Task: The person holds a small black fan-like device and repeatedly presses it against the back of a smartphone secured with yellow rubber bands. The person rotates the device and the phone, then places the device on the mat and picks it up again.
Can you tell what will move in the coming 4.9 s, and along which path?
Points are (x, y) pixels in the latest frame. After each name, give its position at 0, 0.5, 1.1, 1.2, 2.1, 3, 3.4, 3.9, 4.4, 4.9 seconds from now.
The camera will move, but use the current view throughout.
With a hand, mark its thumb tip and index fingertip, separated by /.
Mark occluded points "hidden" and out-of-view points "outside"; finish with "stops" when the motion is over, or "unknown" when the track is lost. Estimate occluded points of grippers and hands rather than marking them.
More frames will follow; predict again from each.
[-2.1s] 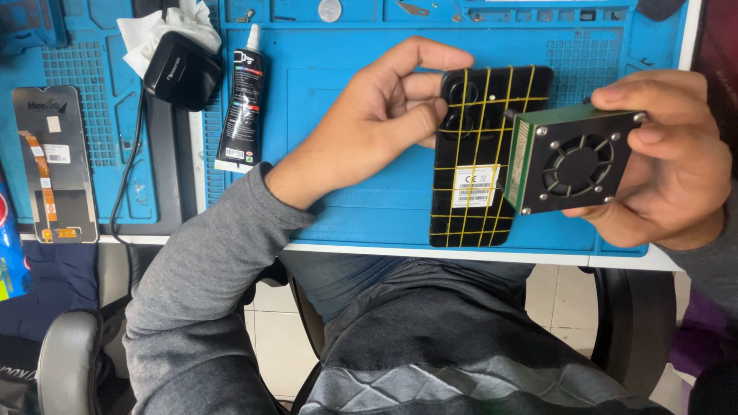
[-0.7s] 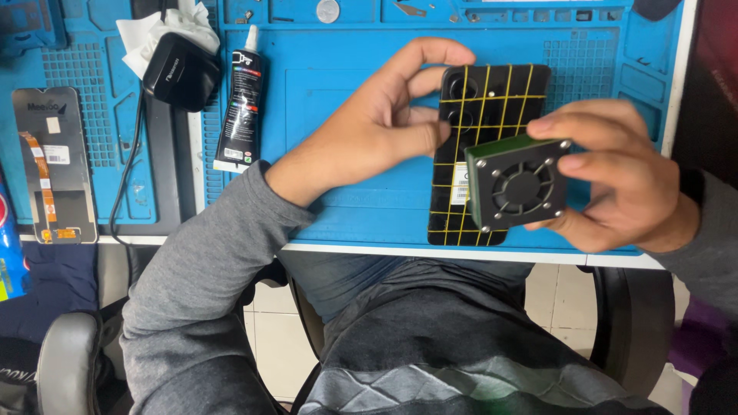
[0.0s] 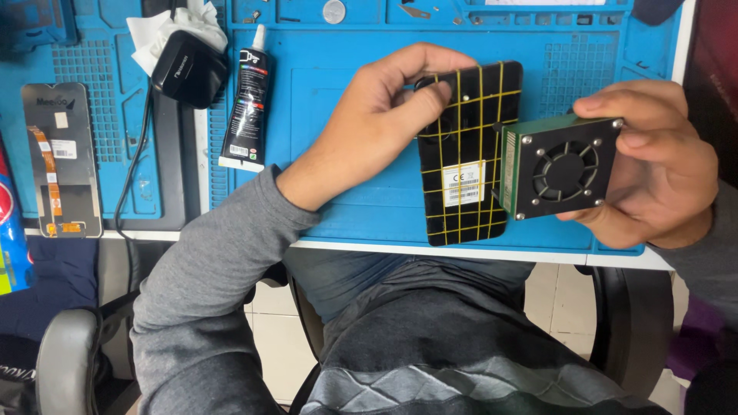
black smartphone with yellow rubber bands: (467, 156) (468, 155) (457, 156) (461, 157) (455, 159) (432, 160) (417, 158) (448, 144) (448, 158) (436, 152)
small black and green fan device: (560, 167) (560, 168) (556, 169) (565, 169) (569, 163) (557, 161) (559, 161) (565, 148) (552, 151) (553, 166)
left hand: (447, 90)/(473, 73) (440, 82)/(469, 71) (444, 85)/(473, 65) (450, 84)/(478, 63) (456, 76)/(483, 50) (437, 80)/(458, 53) (427, 72)/(449, 60) (435, 79)/(459, 36) (414, 90)/(449, 49) (369, 147)/(409, 138)
right hand: (550, 206)/(619, 138) (549, 209)/(611, 136) (552, 212)/(613, 142) (553, 202)/(629, 134) (559, 197)/(633, 140) (543, 197)/(613, 127) (546, 196)/(619, 126) (549, 185)/(633, 111) (540, 185)/(605, 118) (541, 204)/(597, 131)

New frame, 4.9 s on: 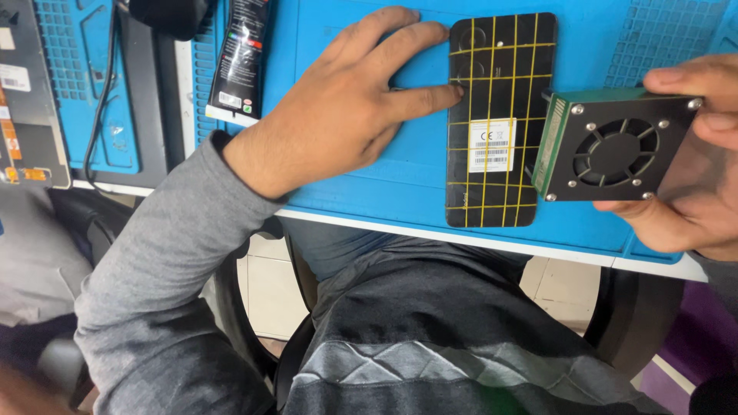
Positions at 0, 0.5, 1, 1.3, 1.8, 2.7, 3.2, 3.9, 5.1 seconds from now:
small black and green fan device: (615, 145) (608, 159) (602, 148) (604, 137) (604, 125) (582, 122) (585, 113) (580, 112) (587, 105)
left hand: (394, 107)/(445, 98) (398, 115)/(446, 122) (397, 138)/(450, 148) (404, 148)/(451, 153) (411, 165)/(446, 163) (422, 206)/(442, 196) (440, 213)/(472, 202) (449, 206)/(446, 153) (454, 210)/(470, 193)
right hand: (586, 187)/(690, 105) (586, 198)/(681, 126) (582, 187)/(682, 115) (581, 184)/(684, 109) (579, 175)/(677, 84) (568, 162)/(664, 86) (563, 158)/(665, 75) (556, 151)/(661, 80) (572, 151)/(672, 73)

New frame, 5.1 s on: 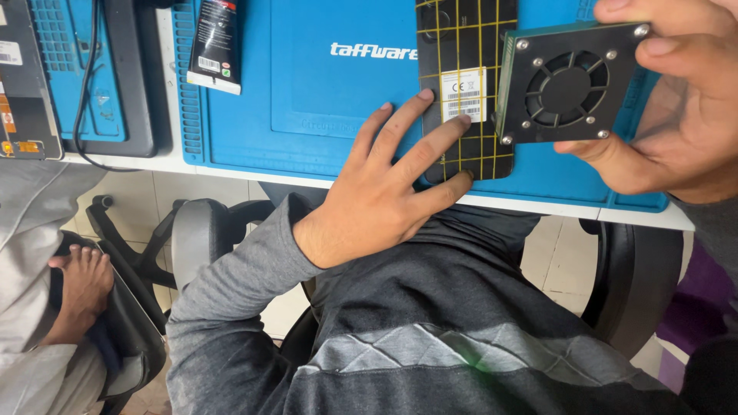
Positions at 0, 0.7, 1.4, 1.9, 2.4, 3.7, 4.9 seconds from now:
small black and green fan device: (567, 84) (526, 113) (493, 163) outside outside outside outside
left hand: (447, 199)/(462, 180) (452, 193)/(443, 110) (457, 206)/(471, 115) (460, 65)/outside outside outside outside
right hand: (558, 133)/(643, 44) (525, 159)/(590, 65) (583, 41)/outside outside outside outside outside

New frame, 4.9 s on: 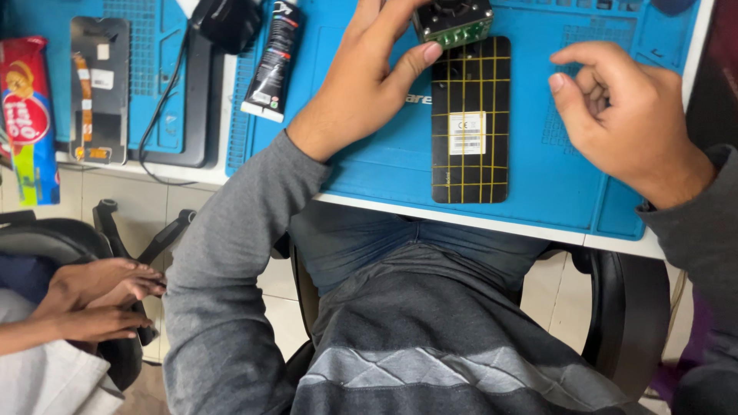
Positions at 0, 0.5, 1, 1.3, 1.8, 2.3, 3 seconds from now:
black smartphone with yellow rubber bands: (470, 120) (470, 120) (470, 120) (470, 120) (494, 101) (505, 149) (571, 177)
right hand: (556, 81)/(560, 63) (557, 79)/(561, 59) (539, 95)/(543, 67) (505, 114)/(524, 55) (515, 129)/(559, 27) (535, 188)/(603, 86) (622, 143)/(637, 138)

